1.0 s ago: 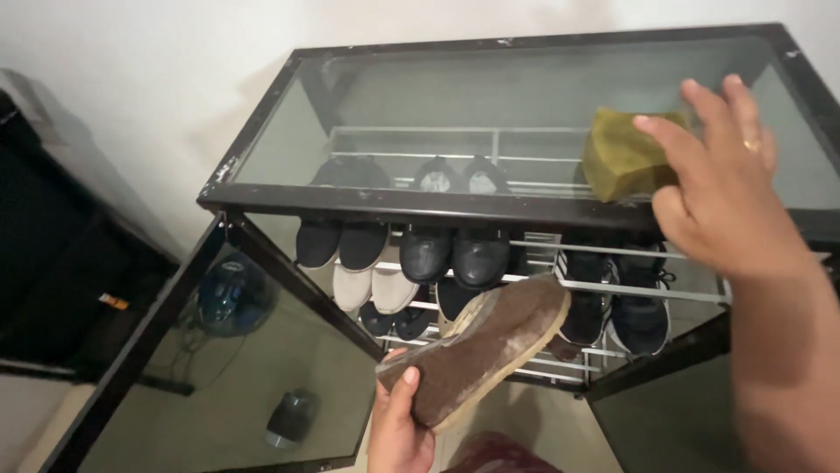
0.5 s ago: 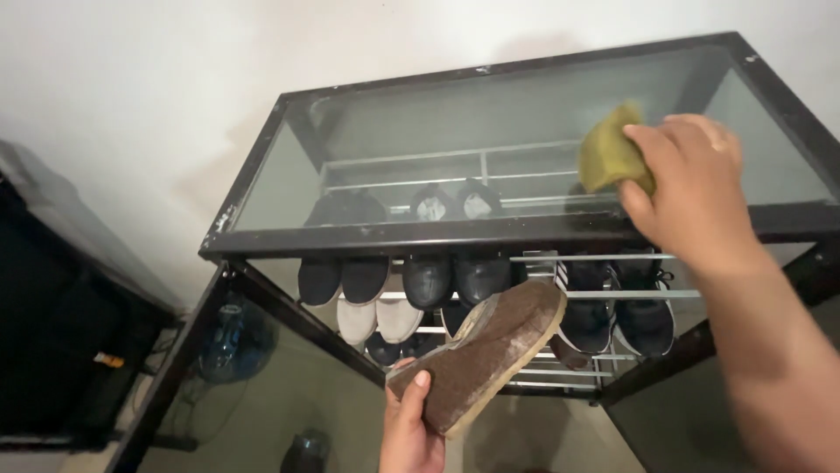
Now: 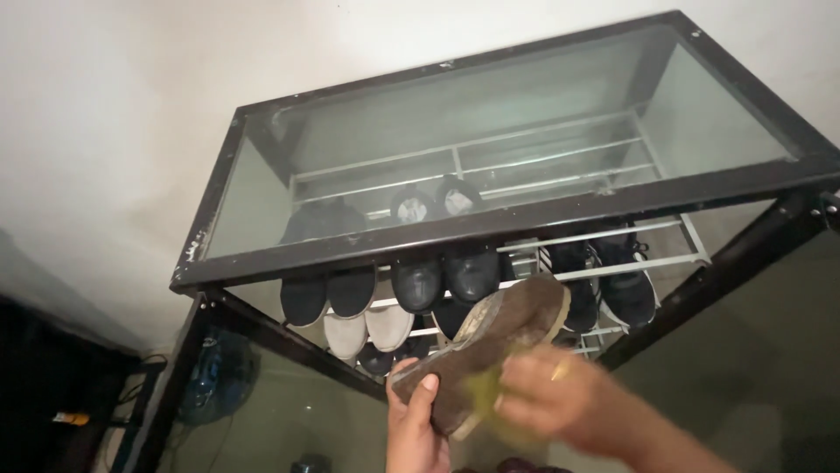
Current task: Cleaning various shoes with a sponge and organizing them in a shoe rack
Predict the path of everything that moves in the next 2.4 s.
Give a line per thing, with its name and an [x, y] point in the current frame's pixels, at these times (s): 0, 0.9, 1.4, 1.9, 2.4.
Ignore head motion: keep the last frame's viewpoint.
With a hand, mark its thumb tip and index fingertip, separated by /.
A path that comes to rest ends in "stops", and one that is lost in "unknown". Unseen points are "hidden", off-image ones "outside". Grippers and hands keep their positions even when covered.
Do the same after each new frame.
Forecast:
yellow-green sponge: [496, 398] [498, 423] [513, 397] [674, 192] [634, 131]
brown slip-on shoe: [486, 348] [485, 350] [484, 353] [454, 323] [421, 137]
left hand: [430, 381]/[415, 360] [433, 391]/[411, 366] [432, 395]/[407, 367] [397, 419]/[346, 357] [420, 180]/[355, 147]
right hand: [526, 416]/[506, 402] [517, 452]/[489, 424] [540, 416]/[514, 401] [671, 228]/[700, 179] [624, 295]/[632, 273]

